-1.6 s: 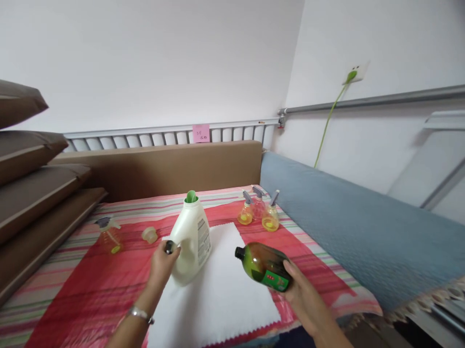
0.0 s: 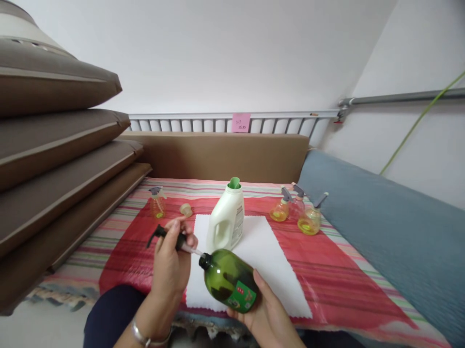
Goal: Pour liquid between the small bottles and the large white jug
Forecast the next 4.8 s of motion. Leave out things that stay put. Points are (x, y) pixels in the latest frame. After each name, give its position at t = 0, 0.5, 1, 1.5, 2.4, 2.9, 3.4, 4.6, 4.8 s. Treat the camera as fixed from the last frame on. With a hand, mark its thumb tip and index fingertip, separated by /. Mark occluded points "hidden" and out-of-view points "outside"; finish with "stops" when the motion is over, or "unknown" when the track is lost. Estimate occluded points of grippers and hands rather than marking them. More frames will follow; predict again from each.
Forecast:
dark green bottle: (230, 280) (229, 277) (224, 290) (227, 297) (227, 290) (225, 285) (223, 278) (223, 293) (225, 289)
black pump cap: (170, 238) (186, 250) (190, 249) (201, 248) (202, 243) (201, 236) (195, 235) (195, 239) (196, 240)
left hand: (181, 221)/(185, 221) (191, 231)/(204, 232) (200, 235)/(210, 251) (205, 252)/(217, 247) (210, 249)/(214, 241) (203, 243)/(204, 231) (200, 245)/(197, 231) (201, 250)/(199, 236) (202, 250)/(199, 235)
right hand: (252, 266)/(235, 266) (255, 268)/(237, 254) (250, 274)/(217, 287) (243, 272)/(209, 307) (254, 285)/(217, 303) (252, 279)/(212, 299) (251, 279)/(221, 272) (249, 276)/(214, 299) (251, 275)/(216, 281)

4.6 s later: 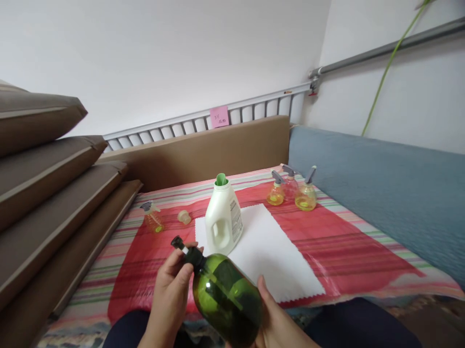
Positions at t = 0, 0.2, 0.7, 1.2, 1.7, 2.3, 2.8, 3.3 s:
dark green bottle: (227, 298) (227, 294) (223, 290) (222, 286) (221, 285) (219, 282) (218, 292) (219, 290)
black pump cap: (186, 250) (188, 251) (186, 251) (182, 250) (183, 254) (179, 257) stops
right hand: (251, 273)/(219, 308) (251, 272)/(218, 288) (252, 273)/(218, 287) (252, 279)/(220, 286) (247, 269)/(216, 279) (247, 274)/(218, 289) (246, 327)/(221, 279) (251, 273)/(215, 287)

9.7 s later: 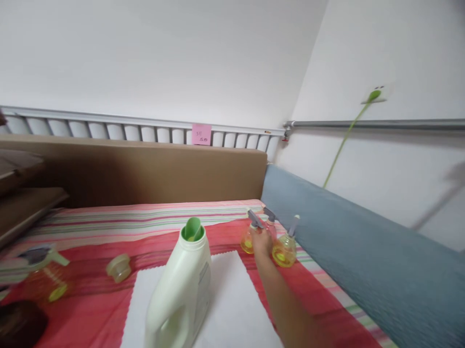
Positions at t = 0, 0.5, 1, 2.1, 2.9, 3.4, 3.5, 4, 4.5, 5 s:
clear yellow bottle: (249, 242) (259, 262) outside hidden hidden hidden hidden hidden hidden hidden
gray trigger spray head: (255, 219) (270, 235) outside hidden hidden hidden hidden hidden hidden hidden
right hand: (254, 227)/(258, 227) (263, 245)/(270, 250) outside unknown

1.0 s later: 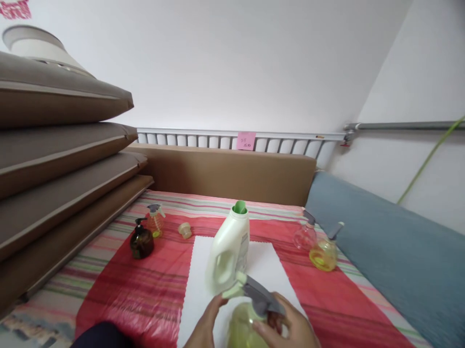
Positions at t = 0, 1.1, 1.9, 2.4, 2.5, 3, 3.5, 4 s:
clear yellow bottle: (247, 329) outside outside outside outside outside outside (238, 346)
gray trigger spray head: (258, 294) (199, 303) (185, 311) (176, 310) (179, 316) (175, 309) (186, 303) (184, 291)
left hand: outside/(225, 298) outside/(231, 305) (222, 331)/(218, 336) (208, 334)/(206, 340) (209, 337)/(208, 342) (205, 323)/(205, 337) (207, 313)/(216, 321) (204, 300)/(214, 306)
right hand: (250, 323)/(252, 318) (248, 335)/(206, 345) outside/(223, 318) outside/(215, 324) outside/(209, 334) outside/(234, 318) outside/(229, 324) outside/(251, 310)

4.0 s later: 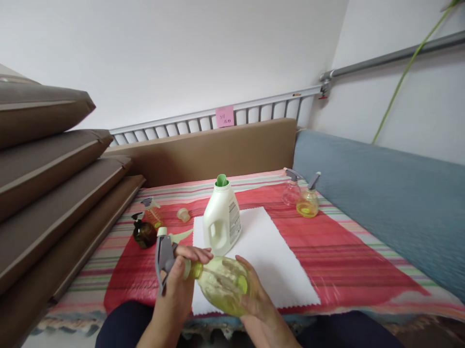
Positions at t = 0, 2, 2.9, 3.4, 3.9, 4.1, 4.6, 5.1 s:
large white jug: (222, 217) (218, 228) (224, 238) stops
clear yellow bottle: (224, 285) (289, 257) (288, 184) (283, 184) (282, 184) (281, 184) (282, 180) (279, 179)
gray trigger spray head: (166, 256) (187, 236) (193, 233) stops
left hand: (184, 258)/(195, 261) (205, 229)/(202, 223) (215, 231)/(208, 220) stops
right hand: (246, 298)/(235, 259) (311, 250)/(293, 247) (303, 170)/(292, 175) (294, 169)/(285, 173) (291, 169)/(284, 171) (287, 170)/(282, 169) (286, 165)/(282, 167) (281, 166)/(277, 164)

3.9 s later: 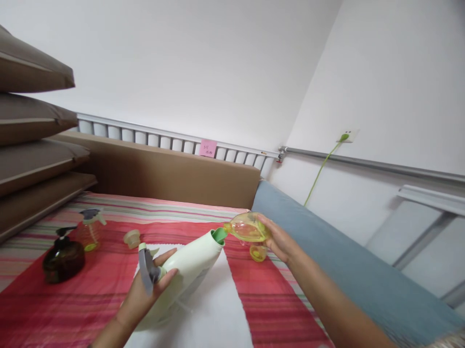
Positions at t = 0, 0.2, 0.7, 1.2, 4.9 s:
large white jug: (182, 277) (181, 278) (181, 276) (180, 276) (167, 244)
clear yellow bottle: (248, 227) (247, 227) (249, 224) (247, 222) (200, 314)
gray trigger spray head: (149, 268) (149, 268) (148, 268) (147, 269) (88, 292)
left hand: (173, 265)/(172, 249) (173, 266)/(172, 250) (172, 266)/(171, 251) (171, 266)/(171, 251) (131, 282)/(140, 265)
right hand: (257, 216)/(251, 215) (255, 216)/(250, 213) (254, 211)/(250, 212) (251, 211)/(247, 208) (220, 298)/(210, 288)

